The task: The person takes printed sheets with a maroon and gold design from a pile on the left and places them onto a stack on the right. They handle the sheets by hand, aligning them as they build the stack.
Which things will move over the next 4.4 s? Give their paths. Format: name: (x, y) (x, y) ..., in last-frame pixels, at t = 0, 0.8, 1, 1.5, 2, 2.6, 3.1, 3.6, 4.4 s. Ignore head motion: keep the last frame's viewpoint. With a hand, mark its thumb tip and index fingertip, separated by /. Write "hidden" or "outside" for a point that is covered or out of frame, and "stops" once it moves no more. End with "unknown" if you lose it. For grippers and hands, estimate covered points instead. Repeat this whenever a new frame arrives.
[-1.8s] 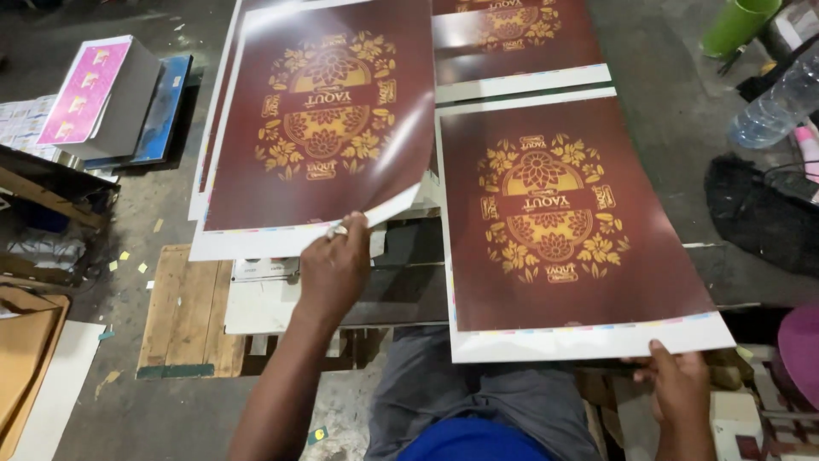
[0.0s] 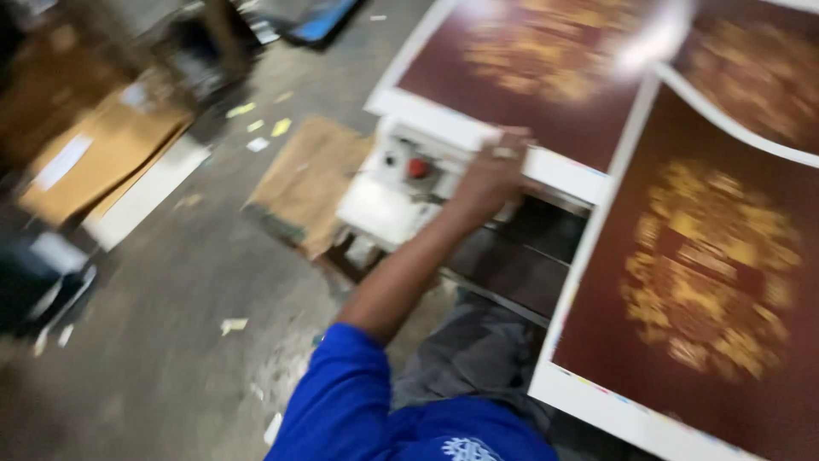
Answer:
maroon and gold printed sheet: (706, 271) outside outside outside outside outside outside outside hidden
maroon and gold printed sheet: (544, 45) (673, 61) (670, 70) (801, 277) (775, 258) (754, 244) outside outside outside
maroon and gold printed sheet: hidden hidden hidden (771, 71) (771, 71) outside (641, 44) (742, 70) (789, 276)
maroon and gold printed sheet: hidden hidden hidden hidden hidden hidden hidden (522, 37) (635, 42)
left hand: (519, 183)/(522, 138) (575, 167)/(582, 156) (569, 189)/(578, 174) (674, 419)/(712, 419) (649, 222)/(659, 180) (545, 142)/(558, 113) (541, 189)/(562, 157) (599, 259)/(626, 237) (513, 176)/(537, 156)
right hand: (783, 443)/(763, 421) (783, 439)/(781, 433) (735, 428)/(747, 425) (642, 320)/(642, 323) (630, 242)/(628, 234) (744, 424)/(754, 415) (727, 358)/(724, 354) (617, 334)/(621, 316) outside

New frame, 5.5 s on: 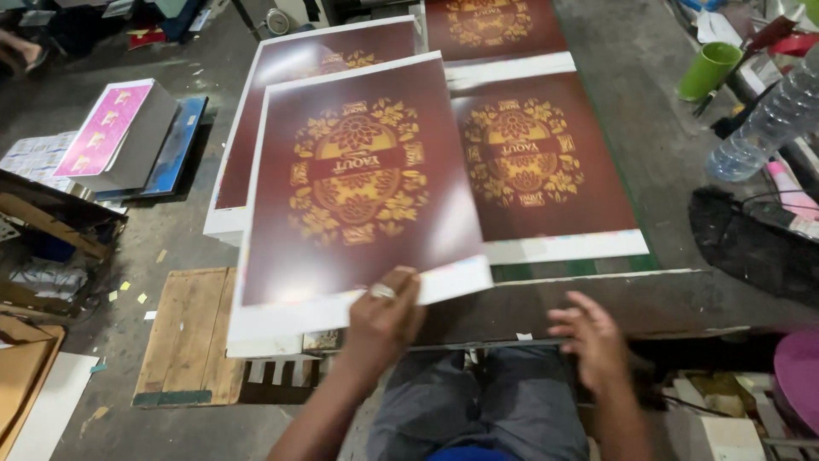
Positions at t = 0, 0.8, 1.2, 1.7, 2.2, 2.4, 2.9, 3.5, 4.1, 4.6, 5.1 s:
maroon and gold printed sheet: (356, 173) (537, 227) (557, 244) (537, 196) (535, 140) (535, 140) (535, 140) (535, 140) (535, 140) hidden hidden
maroon and gold printed sheet: (326, 58) (326, 58) (326, 120) (344, 156) (415, 199) (445, 202) (550, 246) (543, 234) (494, 85) stops
maroon and gold printed sheet: hidden hidden hidden (312, 108) (312, 108) (312, 108) (312, 108) (338, 151) (379, 190) (477, 213) (574, 247)
left hand: (417, 299)/(415, 276) (378, 251)/(344, 207) (338, 225)/(338, 215) (375, 273)/(374, 258) (503, 350)/(501, 317) (458, 311)/(449, 296) (375, 241)/(343, 199) (357, 249)/(354, 243) (461, 321)/(453, 301) (433, 282)/(423, 259) (391, 242)/(365, 204)
right hand: (573, 310)/(572, 294) (664, 364)/(668, 353) (673, 378)/(675, 371) (639, 307)/(639, 299) (532, 332)/(522, 319) (589, 331)/(588, 319) (686, 382)/(688, 369) (650, 357)/(653, 347) (575, 338)/(573, 319) (605, 343)/(606, 332) (694, 384)/(698, 374)

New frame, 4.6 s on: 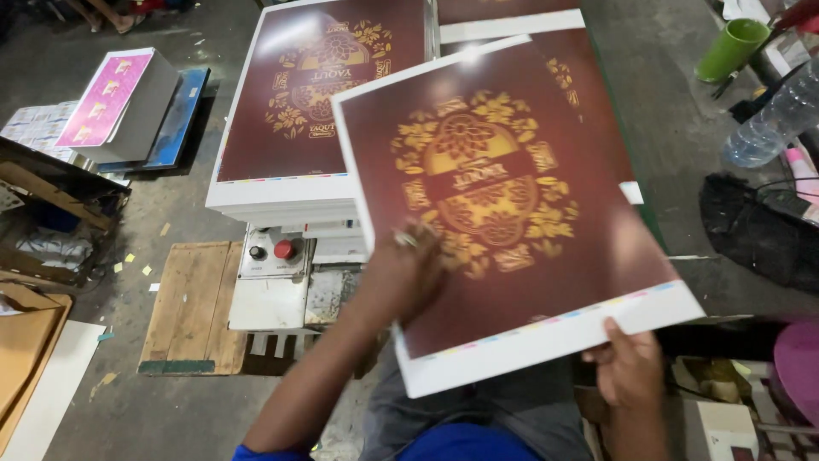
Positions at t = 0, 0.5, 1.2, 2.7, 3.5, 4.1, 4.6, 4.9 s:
maroon and gold printed sheet: (484, 186) (580, 224) (552, 205) (496, 3) (496, 3) (496, 3) hidden hidden
maroon and gold printed sheet: (322, 77) (322, 77) (342, 115) (535, 189) (540, 183) outside stops
maroon and gold printed sheet: hidden hidden hidden (328, 79) (323, 79) (360, 112) (457, 161) (529, 186)
left hand: (435, 258)/(425, 235) (394, 218)/(367, 178) (375, 236)/(373, 226) (403, 208)/(386, 176) (359, 191)/(365, 181) (428, 228)/(428, 213) (452, 255)/(441, 235) (389, 199)/(370, 170)
right hand: (605, 322)/(607, 311) (691, 364)/(696, 354) (647, 335)/(651, 327) (659, 335)/(664, 324) (640, 294)/(645, 284) (569, 308)/(566, 292) (590, 307)/(587, 297) (666, 339)/(669, 326)

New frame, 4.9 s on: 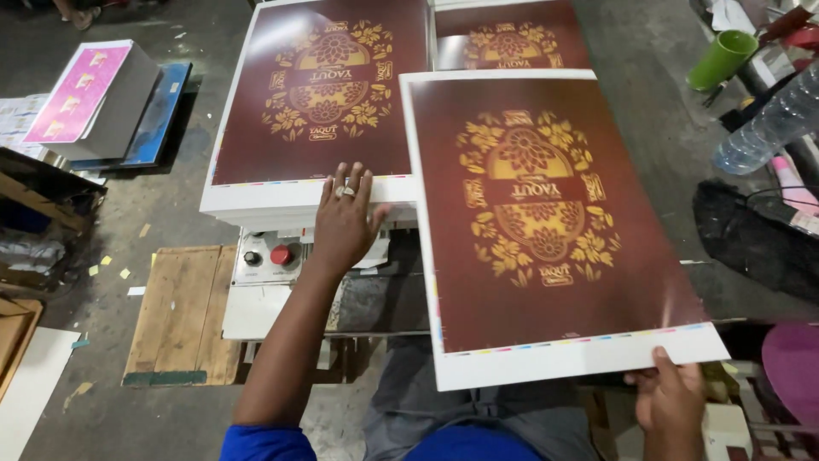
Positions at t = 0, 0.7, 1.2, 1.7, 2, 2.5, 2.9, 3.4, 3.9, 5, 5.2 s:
maroon and gold printed sheet: (535, 199) (543, 204) (501, 45) (501, 45) (501, 45) (501, 45) (501, 45) (501, 45) (501, 45) hidden hidden
maroon and gold printed sheet: (329, 83) (327, 86) (342, 119) (453, 208) (535, 211) (563, 249) (522, 191) outside stops
maroon and gold printed sheet: hidden hidden (315, 83) (315, 83) (315, 83) (322, 89) (310, 82) (334, 116) (456, 186) (562, 206) (536, 58)
maroon and gold printed sheet: hidden hidden hidden hidden hidden hidden hidden (311, 33) (311, 33) (342, 87) (342, 94)
left hand: (387, 206)/(368, 177) (361, 195)/(357, 191) (402, 235)/(402, 219) (490, 316)/(483, 288) (385, 215)/(361, 181) (345, 200)/(343, 192) (336, 199)/(341, 188) (390, 262)/(393, 245) (420, 270)/(410, 243) (357, 197)/(352, 186) (344, 194)/(346, 188)
right hand: (657, 348)/(659, 335) (649, 320)/(654, 309) (610, 307)/(614, 292) (563, 315)/(558, 304) (638, 341)/(642, 325) (665, 372)/(666, 361) (637, 300)/(637, 292) (548, 297)/(550, 283) (572, 312)/(569, 303) (614, 305)/(614, 295) (617, 306)/(619, 294)

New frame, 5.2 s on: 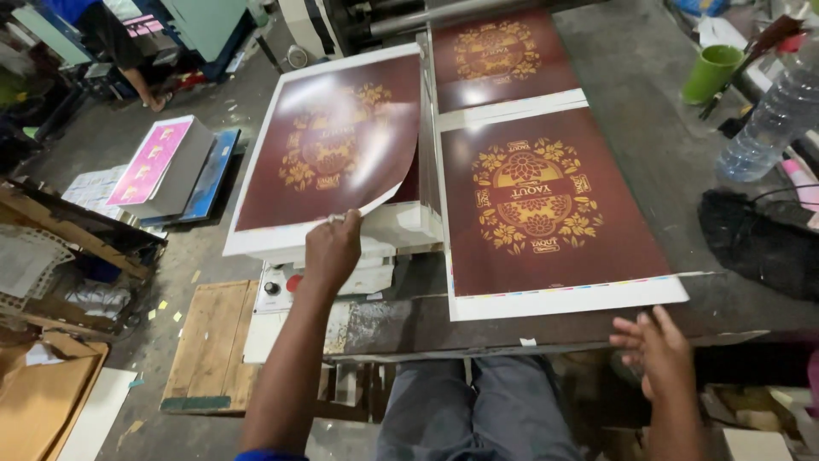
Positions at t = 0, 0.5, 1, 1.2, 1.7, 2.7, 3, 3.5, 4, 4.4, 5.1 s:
maroon and gold printed sheet: (333, 138) (420, 212) (518, 235) (543, 249) (545, 252) (513, 119) stops
maroon and gold printed sheet: hidden (328, 122) (328, 122) (328, 122) (328, 132) (400, 189) (479, 203) (556, 245) (523, 206) (421, 25) (421, 25)
maroon and gold printed sheet: hidden hidden hidden hidden hidden (323, 118) (323, 118) (336, 133) (340, 142) (361, 163) (459, 212)
left hand: (354, 223)/(356, 217) (509, 365)/(503, 332) (389, 243)/(359, 205) (379, 237)/(361, 212) (357, 218)/(356, 213) (506, 339)/(499, 309) (401, 252)/(387, 228) (366, 235)/(347, 208) (359, 229)/(359, 231) (439, 323)/(436, 305) (464, 321)/(452, 286)
right hand: (640, 318)/(645, 306) (537, 346)/(528, 335) (687, 371)/(691, 353) (712, 395)/(720, 379) (704, 379)/(711, 369) (529, 328)/(517, 317) (622, 336)/(621, 327) (693, 391)/(693, 379) (651, 333)/(653, 324) (609, 337)/(607, 324) (606, 342)/(604, 331)

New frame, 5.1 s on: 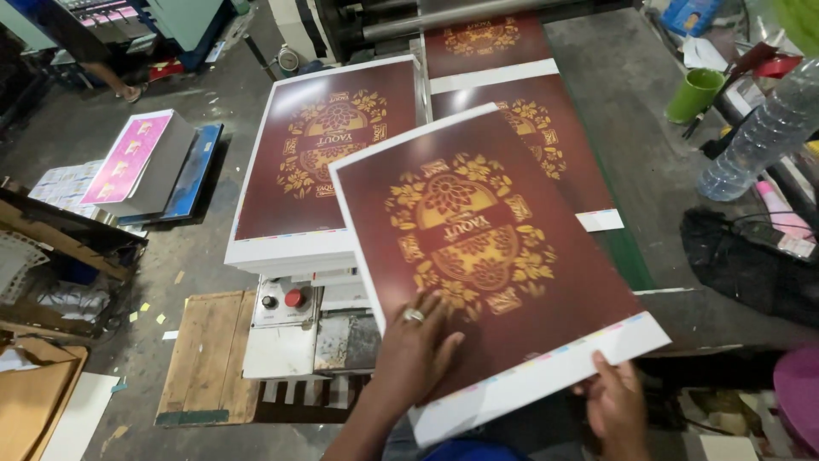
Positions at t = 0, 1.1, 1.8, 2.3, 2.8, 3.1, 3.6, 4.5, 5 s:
maroon and gold printed sheet: (467, 237) (528, 241) (468, 91) (468, 91) (468, 91) (468, 91) (468, 91) (468, 91) hidden
maroon and gold printed sheet: (326, 134) (329, 148) (353, 177) (447, 207) (547, 249) (551, 263) (528, 204) (532, 124) (532, 124)
maroon and gold printed sheet: hidden hidden (323, 140) (323, 140) (323, 140) (323, 140) (324, 150) (448, 214) (536, 240)
left hand: (461, 339)/(448, 302) (402, 240)/(372, 224) (432, 281)/(427, 267) (444, 298)/(429, 269) (399, 266)/(368, 230) (390, 256)/(365, 224) (373, 236)/(363, 226) (422, 266)/(410, 241) (389, 247)/(352, 215)
right hand: (597, 355)/(593, 343) (652, 362)/(652, 354) (556, 329)/(552, 315) (577, 328)/(576, 317) (687, 372)/(689, 359) (683, 384)/(685, 376) (643, 303)/(643, 294) (586, 334)/(577, 327) (676, 374)/(670, 367)

